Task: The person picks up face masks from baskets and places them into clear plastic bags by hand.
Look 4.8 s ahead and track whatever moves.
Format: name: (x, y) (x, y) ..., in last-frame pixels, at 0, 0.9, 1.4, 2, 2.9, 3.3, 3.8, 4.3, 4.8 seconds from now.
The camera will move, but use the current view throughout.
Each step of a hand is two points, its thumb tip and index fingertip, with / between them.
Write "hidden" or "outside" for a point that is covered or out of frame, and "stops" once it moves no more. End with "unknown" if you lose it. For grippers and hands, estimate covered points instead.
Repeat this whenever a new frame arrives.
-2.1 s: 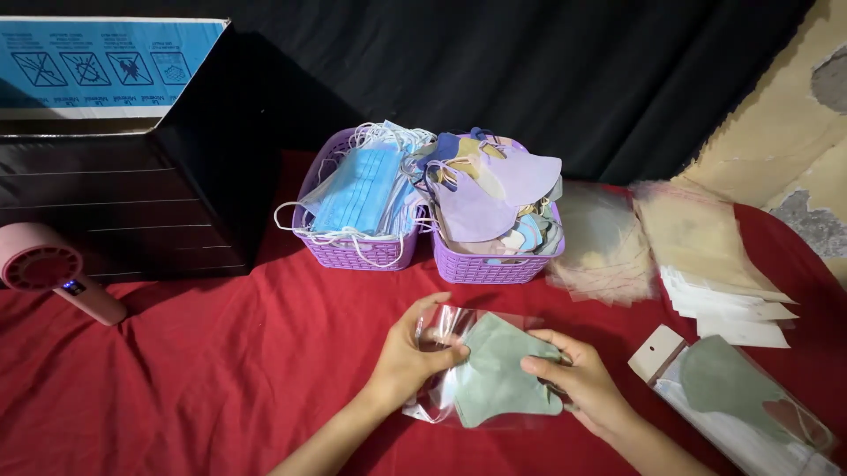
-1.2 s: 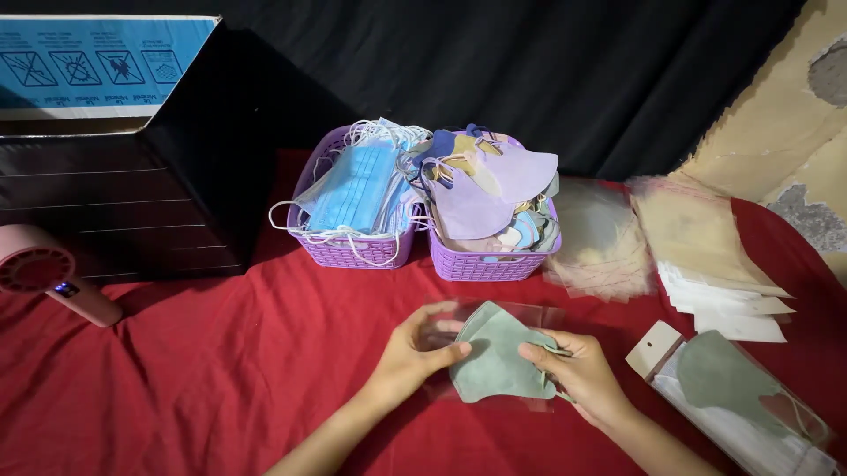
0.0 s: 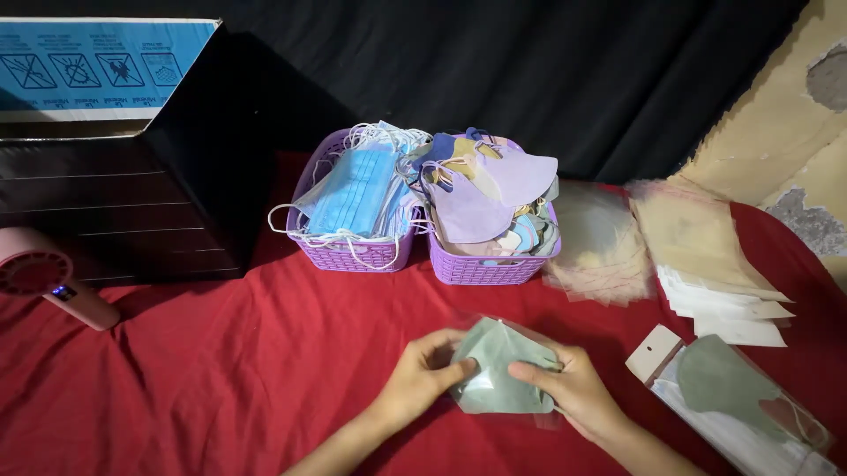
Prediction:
green face mask: (500, 368) (470, 353) (576, 371) (698, 383) (735, 386) stops
clear plastic bag: (503, 370) (479, 359) (584, 374) (704, 391) (747, 394) stops
lavender face mask: (471, 210) (471, 210) (471, 210) (471, 210) (488, 198) (500, 181) (489, 359) (478, 363) (483, 368)
left hand: (475, 362)/(480, 344) (453, 344)/(453, 347) (493, 395)/(497, 357) (506, 429)/(503, 359) (497, 230)/(481, 197) (486, 203)/(476, 200) (458, 343)/(451, 343) (468, 353)/(477, 347) (471, 360)/(487, 359)
right hand: (510, 367)/(502, 330) (564, 315)/(549, 301) (630, 363)/(616, 362) (690, 360)/(692, 333) (504, 386)/(497, 340) (505, 385)/(496, 340) (542, 358)/(524, 334) (607, 249)/(619, 245) (590, 259)/(593, 252)

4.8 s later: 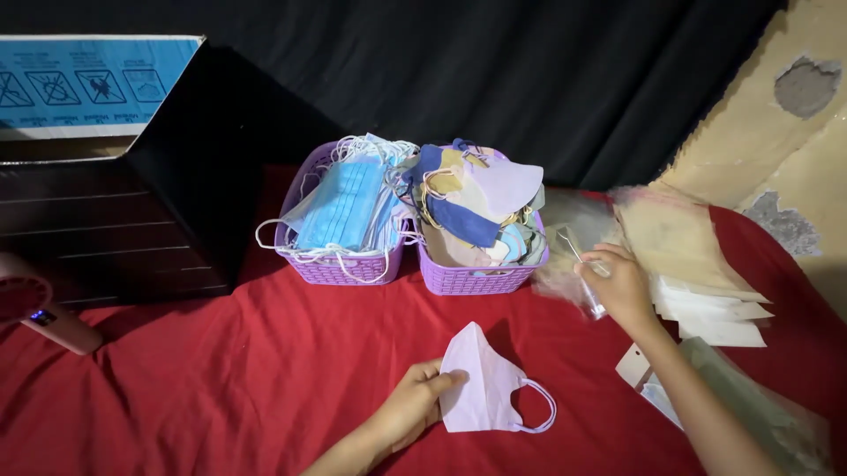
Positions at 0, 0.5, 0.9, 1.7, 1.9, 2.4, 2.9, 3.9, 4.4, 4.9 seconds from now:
lavender face mask: (478, 383) (477, 376) (473, 376) (473, 361) (483, 371) (506, 355) (521, 384) (525, 375) (544, 319) (513, 373)
clear plastic bag: (580, 275) (580, 321) (512, 386) (485, 351) (514, 363) (461, 337) (472, 348) (471, 370) (466, 359) (466, 372)
left hand: (466, 375)/(481, 373) (464, 364)/(480, 363) (473, 369)/(480, 363) (455, 353)/(464, 354) (465, 360)/(478, 351) (441, 340)/(459, 320) (429, 340)/(471, 342) (452, 361)/(460, 333) (444, 351)/(454, 324) (454, 366)/(465, 338)
right hand: (580, 269)/(582, 261) (610, 346)/(606, 306) (514, 371)/(504, 319) (530, 352)/(502, 345) (508, 363)/(500, 352) (548, 321)/(511, 329) (525, 355)/(517, 350) (537, 356)/(527, 328) (575, 318)/(575, 296) (528, 357)/(516, 349)

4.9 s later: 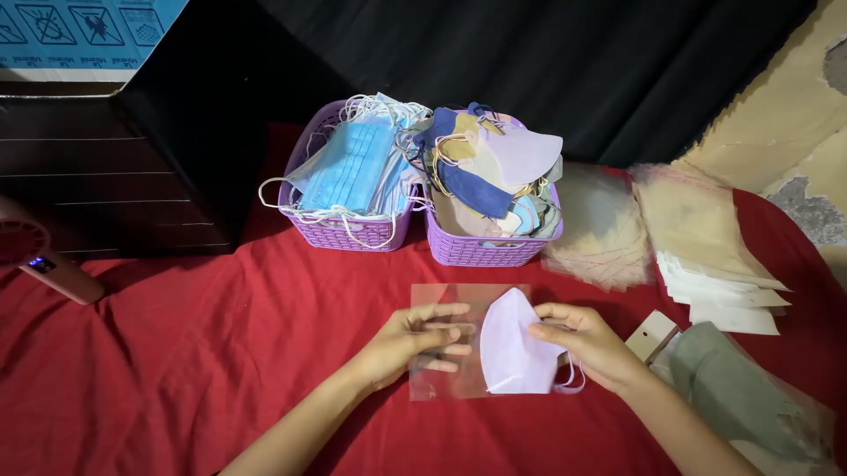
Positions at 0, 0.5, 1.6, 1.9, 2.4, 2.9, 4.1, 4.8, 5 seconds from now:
lavender face mask: (516, 345) (517, 356) (496, 358) (492, 355) (486, 340) (486, 339) (497, 366) (674, 355) (709, 362)
clear plastic bag: (468, 341) (464, 353) (478, 352) (475, 349) (476, 340) (486, 337) (505, 364) (679, 371) (720, 386)
left hand: (457, 334)/(469, 308) (459, 344)/(479, 312) (472, 349)/(483, 313) (463, 336)/(466, 315) (454, 321)/(457, 305) (468, 332)/(467, 310) (481, 361)/(492, 339) (500, 409)/(499, 340) (499, 408)/(501, 340)
right hand: (532, 330)/(520, 322) (520, 342)/(511, 329) (504, 346)/(495, 325) (510, 351)/(496, 323) (513, 346)/(505, 318) (514, 339)/(510, 315) (537, 354)/(530, 341) (721, 357)/(708, 346) (749, 372)/(755, 354)

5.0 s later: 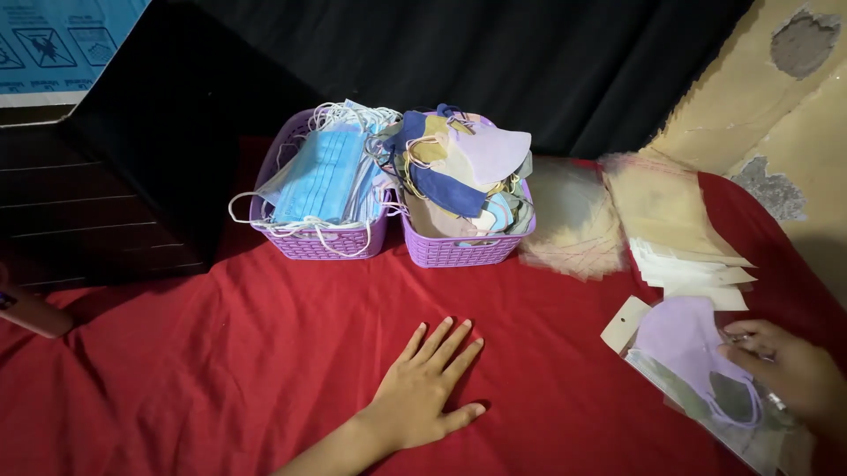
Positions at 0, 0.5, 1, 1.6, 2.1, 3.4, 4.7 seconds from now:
lavender face mask: (494, 152) (494, 152) (494, 152) (491, 155) (465, 298) (476, 373) (477, 350)
clear plastic bag: hidden hidden hidden hidden hidden (576, 266) (467, 321)
left hand: (485, 408)/(482, 341) (487, 408)/(473, 325) (495, 237)/(495, 238) (483, 179)/(472, 170) (443, 271)/(444, 253) (453, 348)/(472, 335) (448, 329)/(460, 317)
right hand: (723, 349)/(728, 332) (514, 373)/(505, 323) (477, 385)/(469, 330) (479, 384)/(469, 329) (491, 366)/(479, 332) (575, 279)/(563, 269) (514, 333)/(504, 340)

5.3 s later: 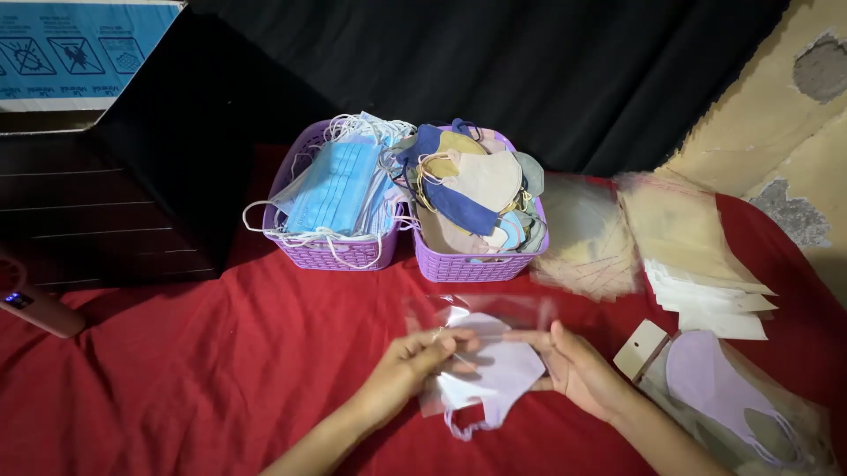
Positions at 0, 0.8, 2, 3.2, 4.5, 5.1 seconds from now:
lavender face mask: (488, 366) (507, 394) (517, 370) (501, 377) (487, 355) (488, 361)
clear plastic bag: (476, 350) (457, 394) (456, 390) (473, 370) (478, 356) (485, 363)
left hand: (452, 344)/(475, 334) (455, 358)/(462, 351) (454, 356)/(460, 334) (460, 366)/(458, 300) (462, 354)/(463, 316) (461, 358)/(468, 316)
right hand: (539, 328)/(499, 331) (522, 361)/(504, 357) (521, 345)/(516, 325) (518, 343)/(508, 320) (521, 352)/(518, 325) (516, 355)/(512, 337)

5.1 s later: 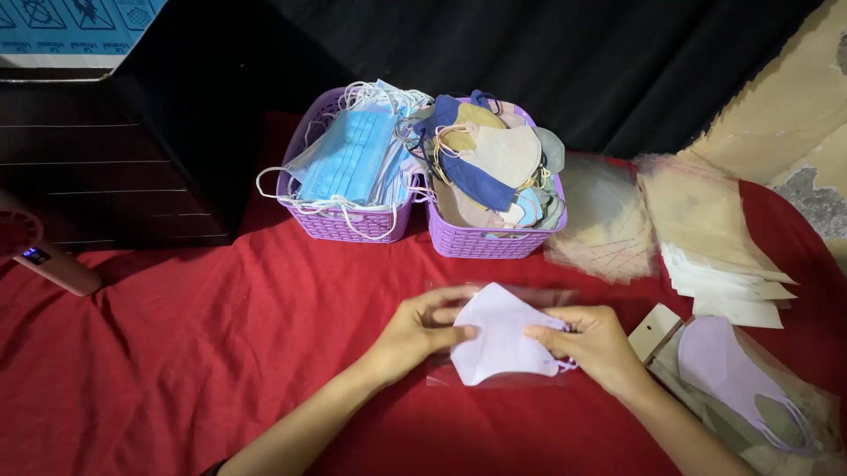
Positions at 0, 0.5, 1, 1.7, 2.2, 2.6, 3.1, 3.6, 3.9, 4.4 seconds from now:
lavender face mask: (503, 336) (497, 344) (505, 330) (494, 327) (496, 344) (642, 331) (689, 345) (713, 355) stops
clear plastic bag: (500, 337) (500, 344) (509, 330) (504, 328) (502, 347) (647, 339) (699, 364) (726, 367) stops
left hand: (475, 332)/(482, 292) (482, 338)/(483, 301) (470, 327)/(472, 305) (467, 321)/(459, 300) (480, 337)/(483, 307) (507, 393)/(504, 325) (505, 390)/(496, 315) (487, 363)/(483, 298) (492, 245)/(503, 230) (480, 189)/(479, 185)
right hand: (528, 333)/(524, 315) (527, 342)/(513, 330) (537, 329)/(546, 347) (543, 329)/(544, 331) (544, 325)/(539, 326) (698, 330)/(684, 332) (682, 335)/(691, 310) (502, 369)/(498, 317) stops

